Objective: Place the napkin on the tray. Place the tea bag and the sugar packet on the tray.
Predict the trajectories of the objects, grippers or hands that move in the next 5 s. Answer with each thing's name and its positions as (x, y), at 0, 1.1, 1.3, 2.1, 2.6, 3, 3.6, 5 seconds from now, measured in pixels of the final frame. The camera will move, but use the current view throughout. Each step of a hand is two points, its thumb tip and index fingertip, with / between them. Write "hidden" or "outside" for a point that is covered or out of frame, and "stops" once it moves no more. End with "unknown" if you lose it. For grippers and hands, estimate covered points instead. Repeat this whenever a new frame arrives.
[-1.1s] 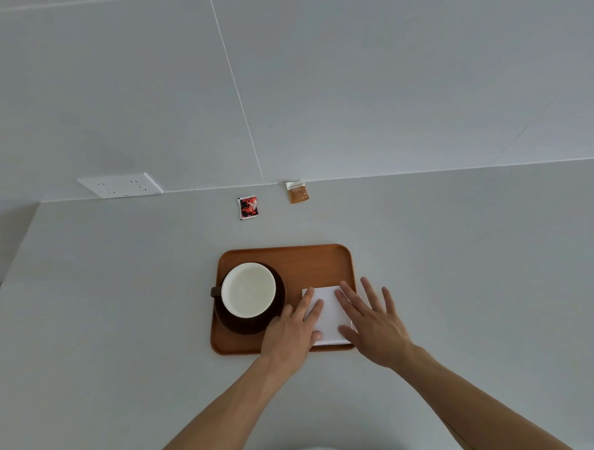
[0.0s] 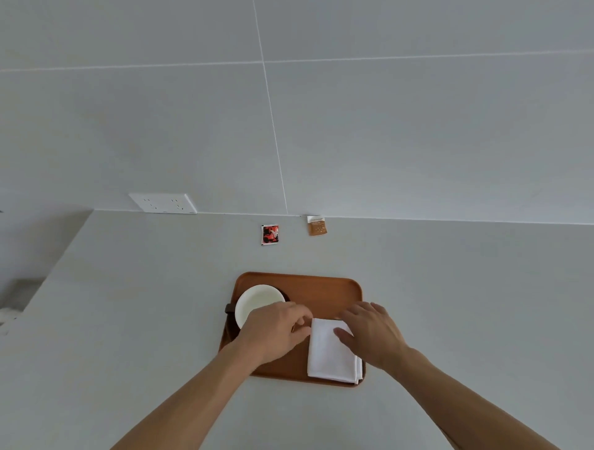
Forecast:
red and black tea bag packet: (270, 234) (270, 234) (270, 232) (269, 231) (303, 259) (315, 284) (321, 295) (324, 293)
brown sugar packet: (316, 225) (316, 225) (312, 228) (327, 246) (345, 279) (341, 294) stops
left hand: (309, 325)/(312, 314) (269, 234)/(266, 222) (270, 235)/(267, 224) (267, 229)/(270, 225) (304, 252)/(307, 251) (317, 275)/(318, 274) (323, 282)/(318, 278) (323, 297)/(325, 276)
right hand: (336, 327)/(335, 314) (315, 223)/(313, 211) (314, 227)/(313, 215) (332, 244)/(326, 241) (346, 274)/(342, 269) (343, 283)/(342, 281) (345, 286)/(343, 279) (342, 300)/(341, 286)

